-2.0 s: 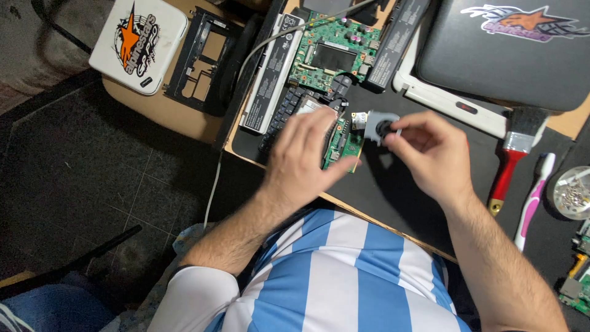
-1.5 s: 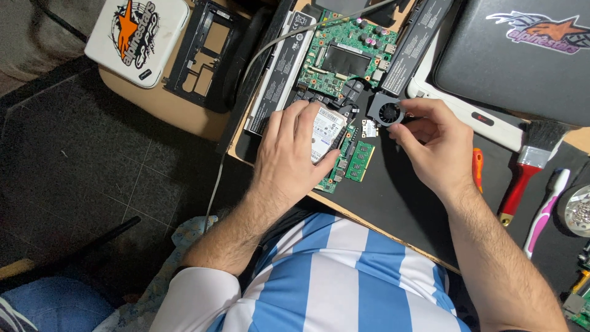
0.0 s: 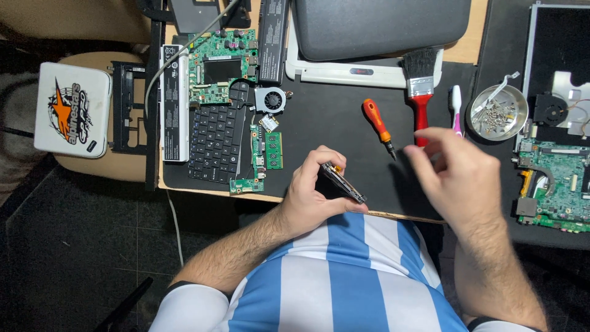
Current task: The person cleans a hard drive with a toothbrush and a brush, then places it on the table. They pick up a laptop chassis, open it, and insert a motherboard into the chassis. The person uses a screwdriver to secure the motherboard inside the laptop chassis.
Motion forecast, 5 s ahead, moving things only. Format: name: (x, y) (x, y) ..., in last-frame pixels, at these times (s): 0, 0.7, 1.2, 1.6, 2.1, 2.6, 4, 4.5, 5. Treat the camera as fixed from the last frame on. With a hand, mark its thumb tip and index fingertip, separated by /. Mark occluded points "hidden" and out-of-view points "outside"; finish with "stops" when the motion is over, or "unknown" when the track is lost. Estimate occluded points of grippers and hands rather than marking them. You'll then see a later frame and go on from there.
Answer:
laptop hard drive: (341, 184) (344, 185) (343, 178) (348, 181) (348, 186) (349, 186) (350, 191) stops
pink and white toothbrush: (456, 120) (455, 148) (415, 178) (395, 167) (415, 133) (412, 127) (414, 127) (393, 149) (401, 147)
left hand: (366, 210)/(340, 166) (340, 200)/(351, 172) (317, 185)/(366, 156) (322, 194)/(376, 166) (338, 222)/(371, 165) (346, 215)/(370, 164) (344, 224)/(370, 168) (342, 236)/(369, 172) (345, 228)/(368, 172)
right hand: (409, 149)/(418, 136) (452, 159)/(468, 131) (418, 183)/(415, 172) (398, 166)/(392, 164) (400, 156)/(389, 163) (397, 149)/(390, 154) (397, 154)/(389, 154) (378, 176)/(364, 183) (381, 184)/(373, 178)

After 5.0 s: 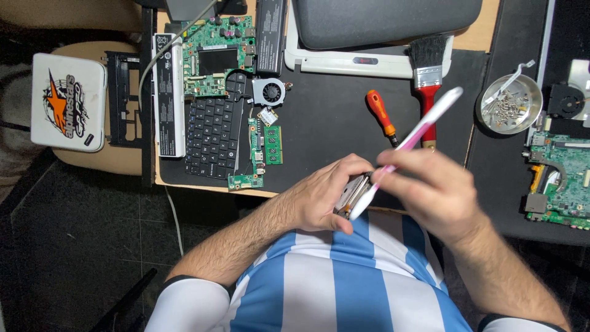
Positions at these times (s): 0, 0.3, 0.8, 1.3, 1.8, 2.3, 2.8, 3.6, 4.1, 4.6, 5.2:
laptop hard drive: (353, 195) (351, 196) (352, 194) (353, 194) (351, 189) (350, 184) stops
pink and white toothbrush: (407, 148) (402, 150) (405, 150) (413, 140) (427, 145) (419, 147) stops
red-handled paintbrush: (428, 89) (428, 89) (428, 89) (428, 89) (428, 89) (428, 92) (473, 153) (427, 206) (434, 199) (436, 202) (451, 102)
left hand: (347, 230)/(371, 170) (344, 231)/(369, 170) (346, 230)/(369, 168) (346, 231)/(371, 170) (338, 223)/(370, 165) (340, 216)/(370, 153) (343, 213)/(369, 150) (346, 212)/(370, 155) (347, 213)/(369, 154) stops
right hand: (385, 184)/(377, 177) (381, 186)/(372, 179) (384, 188)/(372, 178) (398, 171)/(383, 164) (422, 144)/(423, 130) (423, 118)/(445, 107) (515, 151)/(562, 140) (456, 213)/(518, 210) (473, 199)/(521, 196) (477, 198)/(523, 181) (453, 144)/(438, 143)

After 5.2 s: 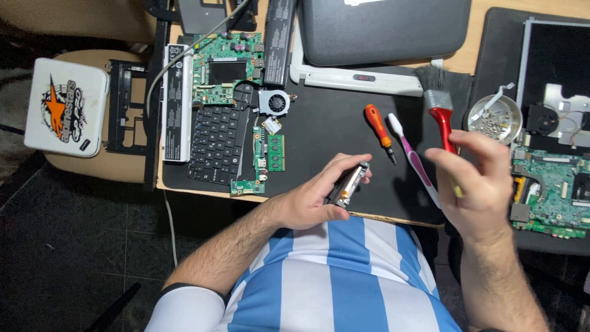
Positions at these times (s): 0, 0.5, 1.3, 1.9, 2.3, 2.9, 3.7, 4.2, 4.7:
laptop hard drive: (348, 185) (354, 189) (226, 136) (218, 133) (216, 141) stops
pink and white toothbrush: (414, 158) (414, 158) (414, 158) (433, 126) (440, 147) (440, 147) (440, 147) (440, 147) (453, 150)
red-handled paintbrush: (442, 115) (450, 118) (451, 119) (451, 119) (451, 119) (451, 119) (460, 126) (476, 104) (457, 92)
orange screwdriver: (380, 132) (380, 132) (380, 132) (380, 132) (413, 130) (436, 134) stops
left hand: (346, 216)/(367, 157) (355, 220)/(370, 154) (255, 137)/(209, 111) (242, 127)/(202, 101) (316, 158)/(297, 119) (407, 188)/(421, 150) (413, 180)/(438, 153) (422, 181)/(431, 153) (420, 169)/(421, 150)
right hand: (444, 154)/(431, 152) (448, 160)/(442, 140) (402, 171)/(405, 160) (404, 151)/(407, 139) (398, 157)/(393, 141) (441, 158)/(440, 153) (454, 165)/(463, 147) (469, 140)/(471, 136) (451, 158)/(461, 147)

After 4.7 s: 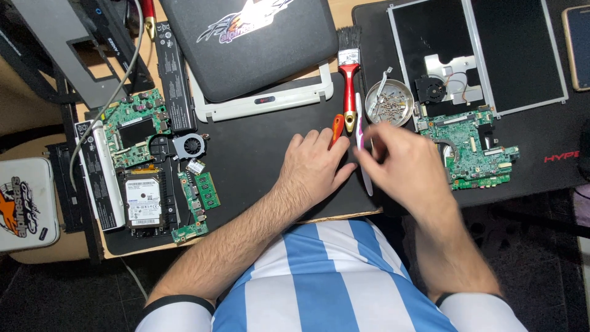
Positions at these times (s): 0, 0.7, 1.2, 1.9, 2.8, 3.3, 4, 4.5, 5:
pink and white toothbrush: (361, 143) (357, 116) (359, 109) stops
orange screwdriver: (337, 131) (330, 143) (330, 141) (368, 132) stops
black laptop palmrest frame: (67, 188) (67, 188) (67, 188) (67, 188) (91, 188) (48, 190) (215, 160) (191, 158) (260, 65)
white laptop chassis with orange star sticker: (22, 203) (22, 203) (22, 203) (22, 203) (22, 203) (22, 203) (36, 198) (26, 205) (11, 209)
left hand: (349, 166)/(342, 149) (339, 167)/(323, 144) (313, 207)/(314, 184) (163, 248)/(157, 258) (63, 232)/(69, 227) outside (41, 209)/(42, 244) (42, 220)/(38, 234) (2, 286)/(11, 281)
right hand: (360, 151)/(365, 139) (348, 165)/(345, 157) (325, 176)/(320, 166) (270, 212)/(268, 211) (258, 172)/(265, 176) (170, 221)/(173, 159) (229, 173)/(230, 141) (228, 168)/(216, 179) (317, 90)/(301, 74)

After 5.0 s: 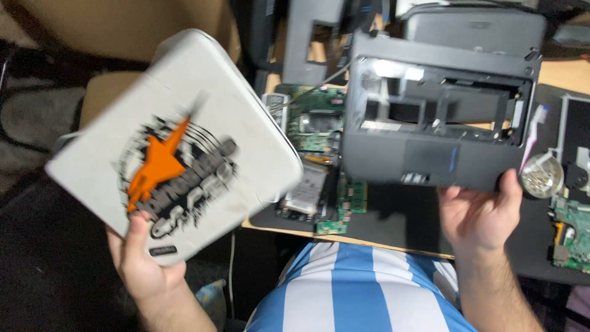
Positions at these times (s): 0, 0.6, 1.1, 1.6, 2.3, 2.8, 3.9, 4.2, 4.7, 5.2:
orange screwdriver: (482, 204) (482, 204) (478, 201) (474, 198) (511, 259) (530, 257) (524, 274) (531, 274) (533, 277) (510, 279)
black laptop palmrest frame: (441, 115) (503, 61) (491, 59) (468, 92) stops
white laptop chassis with orange star sticker: (175, 149) (387, 193) (411, 203) (385, 192) (422, 228) (444, 220) (448, 225) (452, 222) (447, 214) (446, 213)
left hand: (141, 221)/(142, 217) (345, 209)/(324, 168) (374, 212)/(351, 174) (360, 211)/(340, 174) (387, 239)/(363, 202) (411, 261)/(385, 198) (400, 270)/(396, 237) (397, 267)/(384, 242) (393, 255)/(375, 242) (400, 255)/(381, 229)
right hand: (510, 171)/(483, 144) (565, 110)/(537, 103) (547, 125)/(549, 102) (469, 210)/(497, 211) (486, 264)/(496, 242) (492, 260)/(515, 232) (477, 284)/(520, 281) (478, 284)/(523, 279) (477, 282)/(524, 278) (458, 275)/(504, 276)

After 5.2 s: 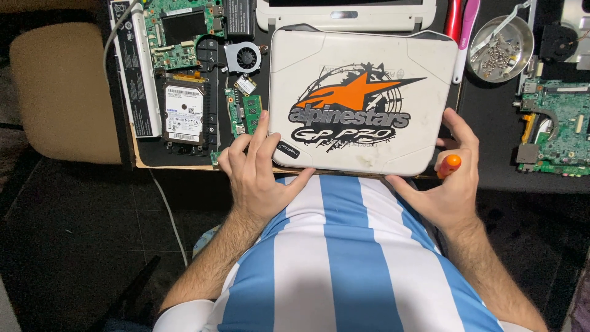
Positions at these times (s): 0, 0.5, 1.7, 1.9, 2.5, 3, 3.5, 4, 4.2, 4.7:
orange screwdriver: (449, 166) (442, 166) (447, 172) (447, 173) (427, 159) (420, 154) (427, 161) (436, 166) (434, 163) (441, 153)
white laptop chassis with orange star sticker: (360, 101) (360, 99) (363, 126) (357, 98) (365, 79) (360, 70) (356, 74) (353, 71) (353, 69) (354, 57)
left hand: (314, 164)/(277, 137) (320, 162)/(276, 135) (326, 198)/(281, 150) (333, 43)/(257, 11) (377, 43)/outside (380, 52)/outside (298, 198)/(303, 126) (284, 195)/(275, 135) (285, 191)/(277, 133) (288, 180)/(280, 124)
right hand: (387, 174)/(437, 163) (375, 166)/(432, 160) (391, 192)/(434, 171) (389, 190)/(433, 154) (385, 197)/(427, 164) (386, 195)/(429, 166) (389, 200)/(428, 172) (396, 204)/(438, 178) (395, 198)/(432, 168) (399, 187)/(441, 158)

